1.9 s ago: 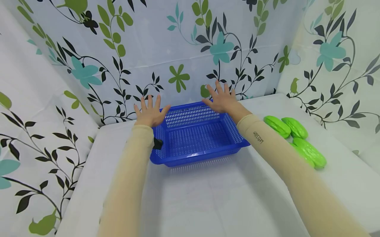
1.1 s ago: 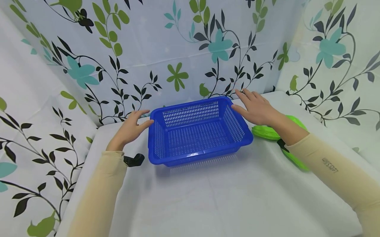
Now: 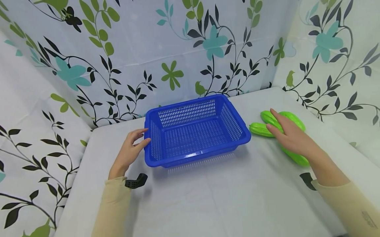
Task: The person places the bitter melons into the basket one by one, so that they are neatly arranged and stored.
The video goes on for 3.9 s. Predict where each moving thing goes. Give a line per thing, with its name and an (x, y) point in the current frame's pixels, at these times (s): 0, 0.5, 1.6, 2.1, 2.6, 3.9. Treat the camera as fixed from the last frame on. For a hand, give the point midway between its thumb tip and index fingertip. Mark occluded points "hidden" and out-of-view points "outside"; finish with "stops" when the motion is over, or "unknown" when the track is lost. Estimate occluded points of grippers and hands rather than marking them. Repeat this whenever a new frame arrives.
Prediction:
green bitter melon: (296, 157) (296, 157) (290, 151) (283, 154) (279, 154) (201, 112)
right hand: (265, 117) (284, 124) (287, 146) (278, 149) (271, 149) (195, 107)

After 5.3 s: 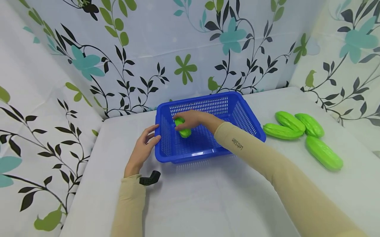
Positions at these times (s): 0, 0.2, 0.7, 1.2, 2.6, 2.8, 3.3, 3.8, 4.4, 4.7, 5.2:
green bitter melon: (183, 128) (181, 129) (177, 132) stops
right hand: (172, 124) (170, 126) (167, 129) (166, 131) (182, 108) (196, 104) (243, 109) (282, 120) (309, 135) (313, 138) (313, 143)

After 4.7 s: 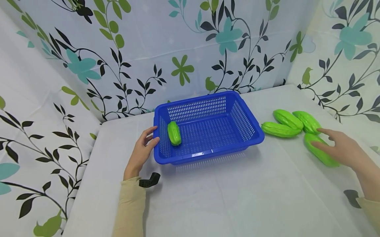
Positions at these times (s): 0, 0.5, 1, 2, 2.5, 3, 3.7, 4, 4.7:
green bitter melon: (321, 150) (319, 149) (318, 150) (311, 136) (282, 113) (257, 103) (223, 100) (214, 103) (199, 118)
right hand: (311, 136) (310, 141) (309, 143) (297, 131) (273, 111) (247, 97) (214, 95) (204, 98) (188, 115)

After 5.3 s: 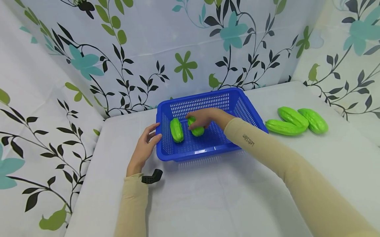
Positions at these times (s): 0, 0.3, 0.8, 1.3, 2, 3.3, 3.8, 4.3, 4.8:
green bitter melon: (195, 126) (192, 129) (190, 129) stops
right hand: (184, 124) (184, 125) (182, 125) (182, 123) (202, 104) (280, 112) (281, 119) (281, 126) (279, 127)

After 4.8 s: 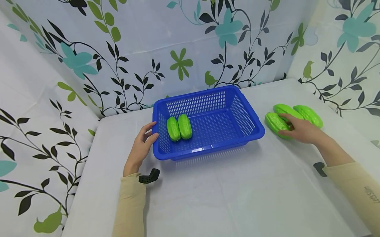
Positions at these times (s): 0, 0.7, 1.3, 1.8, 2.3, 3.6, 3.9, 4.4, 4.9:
green bitter melon with pointed tip: (278, 125) (282, 110) (261, 94) (235, 89) (216, 94) (198, 121) stops
right hand: (275, 124) (273, 106) (254, 91) (228, 88) (209, 93) (190, 120) (189, 121) (188, 120) (190, 116)

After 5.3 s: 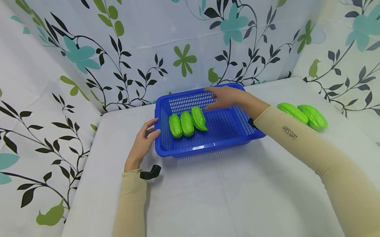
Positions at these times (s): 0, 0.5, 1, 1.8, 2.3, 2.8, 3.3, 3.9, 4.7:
green bitter melon: (293, 113) (293, 113) (293, 113) (293, 113) (289, 114) (287, 112) (283, 93) (256, 83) (225, 96)
right hand: (202, 100) (228, 94) (265, 94) (286, 106) (282, 112) (277, 112) (272, 91) (244, 82) (215, 94)

